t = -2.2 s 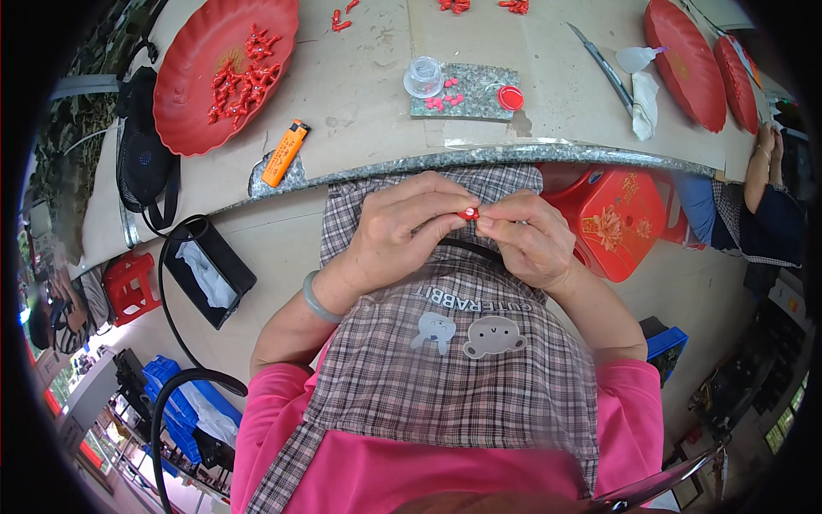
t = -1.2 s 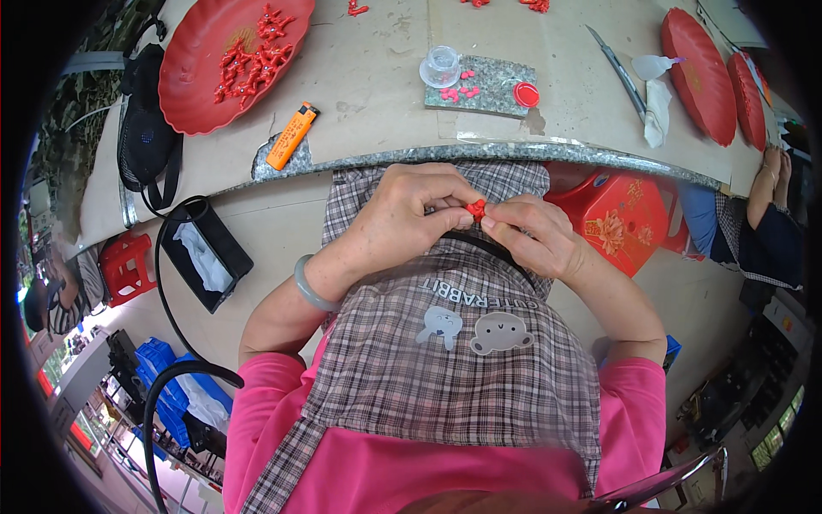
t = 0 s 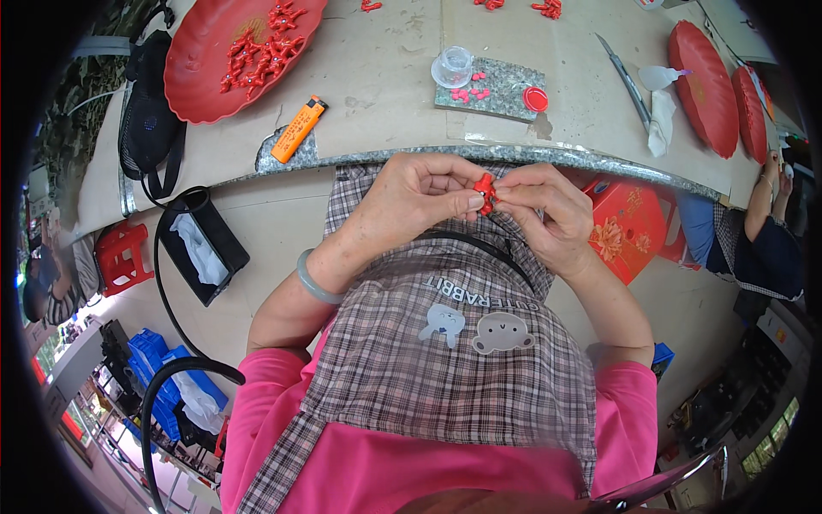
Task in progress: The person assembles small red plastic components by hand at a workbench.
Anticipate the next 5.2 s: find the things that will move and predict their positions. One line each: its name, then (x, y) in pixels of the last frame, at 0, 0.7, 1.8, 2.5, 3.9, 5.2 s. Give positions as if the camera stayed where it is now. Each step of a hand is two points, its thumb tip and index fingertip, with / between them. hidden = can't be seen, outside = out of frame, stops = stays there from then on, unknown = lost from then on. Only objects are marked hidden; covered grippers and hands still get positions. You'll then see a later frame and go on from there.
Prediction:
right hand: (499, 204)/(500, 192) (493, 199)/(501, 178) (493, 197)/(503, 180) (491, 204)/(495, 196) (485, 209)/(493, 199) (482, 207)/(494, 196)

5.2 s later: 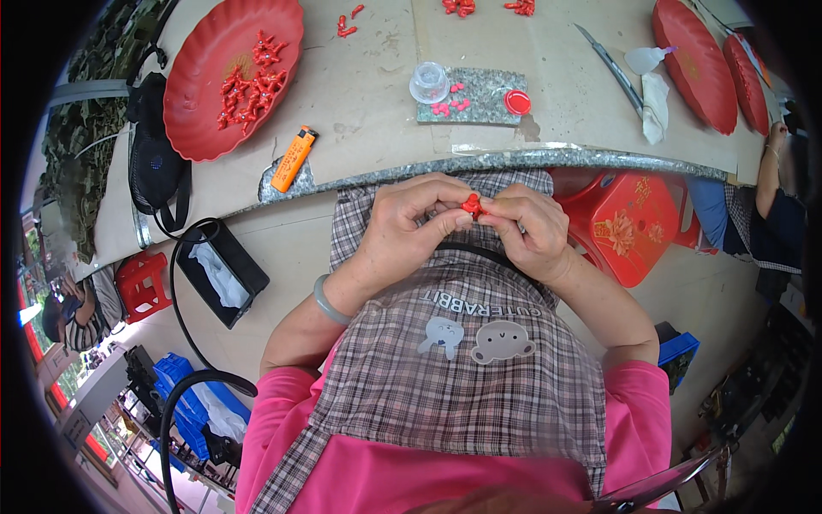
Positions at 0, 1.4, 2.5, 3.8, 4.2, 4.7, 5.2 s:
red plastic figurine with gold marking: (473, 204) (484, 206) (398, 173) (402, 178) (434, 184) (438, 189) (445, 190)
small red plastic limb piece: (348, 31) (348, 31) (348, 31) (424, 74) (457, 187) (466, 194) hidden
left hand: (467, 216)/(471, 201) (463, 210)/(472, 168) (415, 190)/(409, 168) (419, 189)/(420, 166) (454, 200)/(455, 177) (459, 197)/(456, 191) (464, 199)/(461, 197)
right hand: (478, 216)/(487, 204) (492, 196)/(480, 191) (380, 21)/(377, 13) (444, 48)/(440, 55) (479, 172)/(474, 168) (481, 192)/(472, 173) (476, 200)/(472, 187)

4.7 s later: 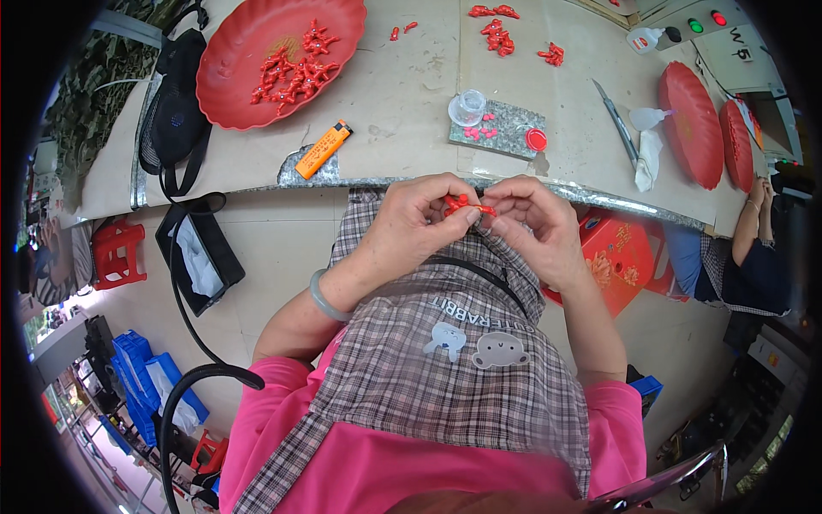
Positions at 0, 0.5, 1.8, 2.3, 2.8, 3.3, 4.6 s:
red plastic figurine with gold marking: (457, 203) (461, 206) (463, 204) (463, 203) (464, 204) (464, 203) (471, 194)
small red plastic limb piece: (487, 209) hidden (547, 145) (540, 144) (536, 140) (542, 145) (522, 185)
left hand: (475, 213)/(473, 208) (478, 216)/(474, 214) (477, 212)/(476, 214) (479, 211)/(478, 213) (479, 212)/(478, 214) (480, 213)/(479, 213) (472, 202)/(481, 184)
right hand: (496, 211)/(491, 193) (488, 219)/(490, 205) (555, 150)/(554, 142) (556, 149)/(550, 141) (559, 155)/(547, 140) (558, 152)/(556, 142) (532, 190)/(527, 182)

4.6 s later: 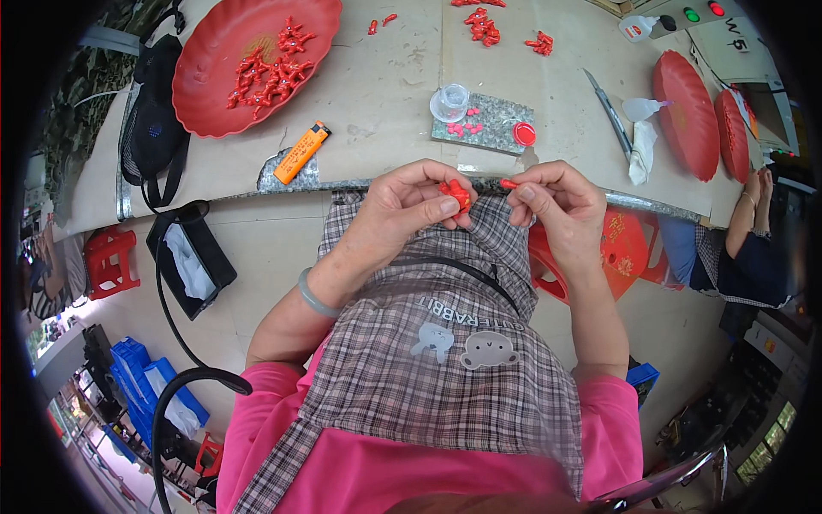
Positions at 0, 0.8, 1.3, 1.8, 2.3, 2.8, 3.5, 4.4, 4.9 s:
red plastic figurine with gold marking: (456, 194) (464, 205) (466, 224) (470, 231) (470, 230) (470, 229) (470, 229) (463, 231) (465, 222)
small red plastic limb piece: (509, 184) (478, 215) (477, 232) (478, 241) (478, 240) (477, 240) (477, 240) (481, 233) (483, 230)
left hand: (456, 202)/(466, 182) (459, 212)/(469, 192) (462, 229)/(472, 219) (465, 238)/(475, 225) (466, 237)/(475, 224) (467, 238)/(475, 225) (466, 236)/(476, 223) (454, 230)/(468, 219) (455, 229)/(467, 211)
right hand: (520, 188)/(515, 179) (487, 221)/(486, 214) (482, 238)/(484, 233) (478, 245)/(483, 241) (482, 239)/(482, 237) (480, 240)/(483, 237) (479, 239)/(482, 236) (473, 235)/(483, 229) (471, 235)/(486, 215)

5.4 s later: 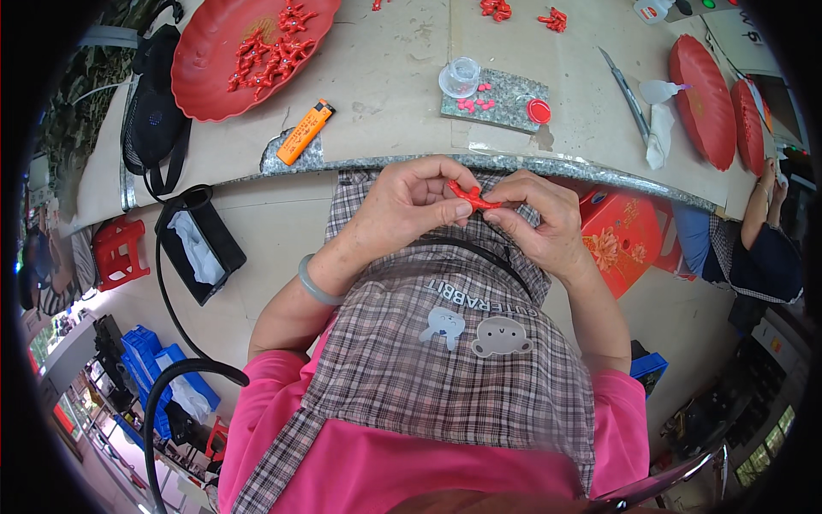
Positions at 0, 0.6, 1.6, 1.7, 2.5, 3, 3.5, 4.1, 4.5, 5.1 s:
red plastic figurine with gold marking: (471, 198) (468, 206) (431, 157) (427, 152) (297, 58) (266, 32) hidden hidden hidden hidden
red plastic figurine body: (492, 8) (492, 8) (492, 8) (492, 8) (492, 8) (492, 8) (492, 8) (492, 8) (486, 12) (451, 75)
small red plastic limb piece: hidden hidden hidden hidden hidden hidden hidden (556, 27) (555, 30) (566, 162)
left hand: (468, 209)/(475, 190) (464, 218)/(472, 201) (409, 153)/(437, 142) (408, 146)/(434, 136) (299, 71)/(291, 46) (266, 40)/(258, 23) (260, 27)/(259, 12) (478, 10)/(500, 8) (470, 14)/(479, 4) (443, 95)/(443, 64)
right hand: (487, 213)/(490, 197) (483, 215)/(482, 209) outside outside/(347, 511) (548, 260)/(526, 252) (586, 196)/(576, 174) (590, 172)/(576, 153) (570, 39)/(565, 26) (565, 35)/(569, 27) (573, 155)/(574, 145)

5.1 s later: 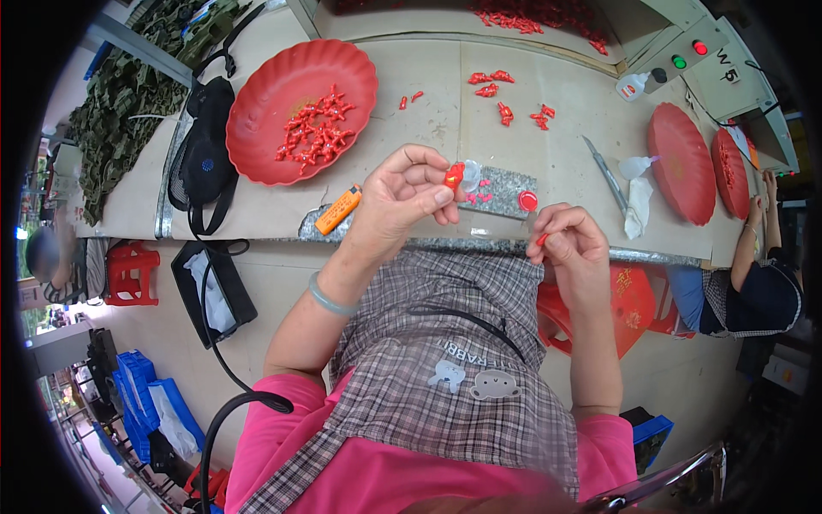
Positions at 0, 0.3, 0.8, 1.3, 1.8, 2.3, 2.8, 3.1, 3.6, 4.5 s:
red plastic figurine body: (453, 177) (454, 227) (468, 262) (466, 269) (471, 255) (475, 261) (476, 258) (474, 260) stops
small red plastic limb piece: (542, 239) (512, 256) (491, 266) (489, 268) (511, 258) (522, 247) (538, 223) (538, 206) stops
left hand: (448, 191)/(449, 165) (450, 234)/(464, 200) (483, 275)/(483, 261) (479, 276)/(480, 261) (474, 257)/(485, 240) (470, 261)/(478, 250) (471, 257)/(484, 247) (473, 257)/(486, 248) (475, 264)/(487, 255) (474, 264)/(491, 253)
right hand: (549, 234)/(549, 225) (519, 249)/(512, 238) (500, 268)/(502, 265) (497, 270)/(492, 262) (518, 266)/(519, 257) (531, 253)/(529, 242) (544, 225)/(539, 216) (549, 208)/(546, 201) stops

